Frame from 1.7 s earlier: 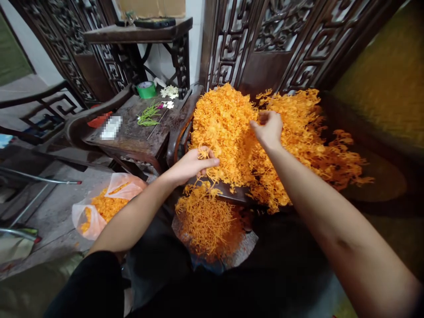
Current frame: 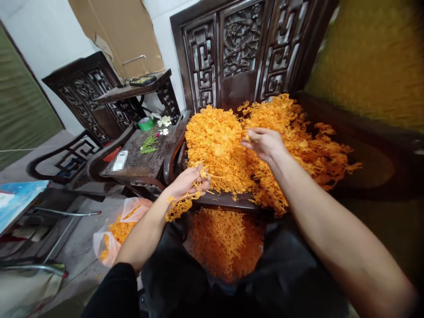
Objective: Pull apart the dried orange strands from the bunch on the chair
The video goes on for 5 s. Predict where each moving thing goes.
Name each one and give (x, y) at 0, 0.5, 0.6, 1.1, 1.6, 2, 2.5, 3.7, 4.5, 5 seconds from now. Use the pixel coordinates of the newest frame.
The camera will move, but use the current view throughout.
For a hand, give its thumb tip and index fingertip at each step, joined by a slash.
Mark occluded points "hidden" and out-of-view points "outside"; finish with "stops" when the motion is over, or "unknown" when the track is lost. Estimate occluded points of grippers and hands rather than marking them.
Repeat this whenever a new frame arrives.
dried orange branching sprig: (189, 191) (191, 183) (195, 184) (202, 197) (200, 189) (198, 184) (201, 189) (190, 165) (197, 162) (194, 160)
left hand: (204, 164)/(200, 181) (201, 158)/(195, 175) (201, 155)/(199, 174) (216, 170)/(210, 188) (212, 159)/(210, 171) (205, 155)/(206, 168) (210, 162)/(209, 174) (201, 156)/(199, 156) (205, 161)/(203, 147) (193, 157)/(194, 149)
right hand: (244, 130)/(248, 127) (230, 127)/(214, 136) (230, 128)/(214, 134) (264, 105)/(261, 125) (230, 137)/(231, 134) (211, 149)/(213, 151) (211, 152)/(211, 153) unknown

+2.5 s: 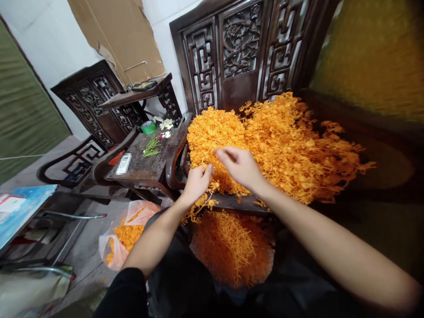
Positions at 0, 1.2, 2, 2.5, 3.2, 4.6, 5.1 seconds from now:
dried orange branching sprig: (204, 193) (193, 169) (199, 165) (197, 163) (190, 163) (196, 198) (200, 208)
left hand: (213, 165)/(213, 177) (203, 159)/(202, 159) (207, 164)/(205, 150) (195, 160)/(197, 152) (197, 159)/(199, 159) (212, 171)/(213, 178) (222, 179)/(217, 184)

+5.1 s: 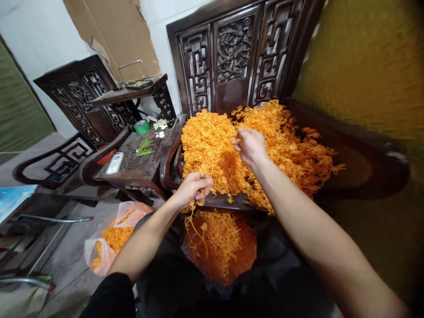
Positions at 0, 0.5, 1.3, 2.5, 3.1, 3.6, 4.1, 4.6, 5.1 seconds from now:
dried orange branching sprig: (194, 205) (192, 208) (190, 208) (182, 187) (197, 179) (193, 167) (193, 173) (198, 160) (204, 168)
left hand: (215, 177)/(211, 182) (218, 191)/(213, 195) (215, 199)/(212, 204) (170, 160)/(176, 166) (206, 169)/(203, 163) (202, 158)/(202, 160) (195, 157)/(198, 156) (199, 159)/(202, 157) (205, 169)/(210, 172)
right hand: (229, 128)/(237, 133) (230, 121)/(232, 135) (212, 188)/(220, 188) (184, 172)/(190, 187) (198, 161)/(204, 157) (194, 163)/(201, 160) (198, 163)/(200, 164) (213, 147)/(211, 146) (223, 133)/(225, 140)

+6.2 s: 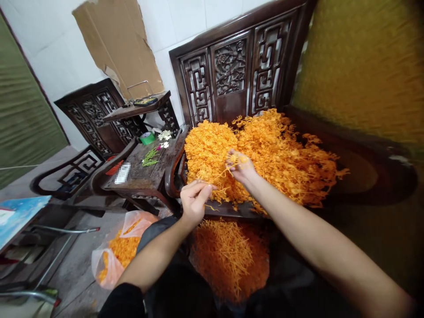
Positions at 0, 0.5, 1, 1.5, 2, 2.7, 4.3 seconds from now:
dried orange branching sprig: (213, 187) (203, 174) (205, 178) (196, 203) (210, 203) hidden hidden
left hand: (210, 184)/(216, 188) (201, 177)/(204, 184) (202, 182)/(203, 188) (199, 196)/(195, 206) (207, 210)/(201, 218) (209, 247)/(203, 248) (223, 243)/(220, 236)
right hand: (225, 149)/(230, 154) (232, 157)/(235, 151) (214, 155)/(215, 163) (228, 158)/(227, 154) (208, 205)/(206, 200) unknown

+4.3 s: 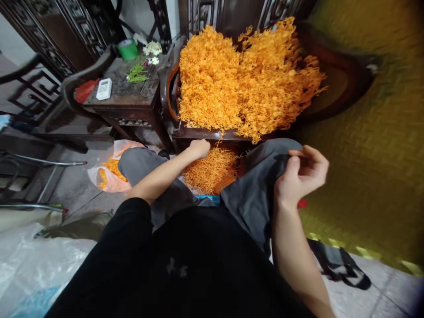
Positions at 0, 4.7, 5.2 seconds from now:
left hand: (209, 154)/(206, 151) (271, 122)/(283, 104) (273, 118)/(278, 97)

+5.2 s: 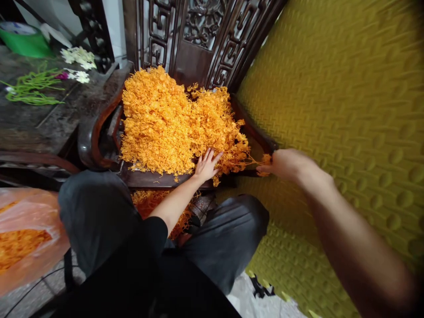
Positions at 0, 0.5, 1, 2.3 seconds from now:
long dried orange flower sprig: (246, 161) (256, 153) (275, 137) (183, 139)
left hand: (219, 170)/(222, 152) (219, 169)/(223, 153) (234, 145)/(231, 135) (153, 136)/(148, 136)

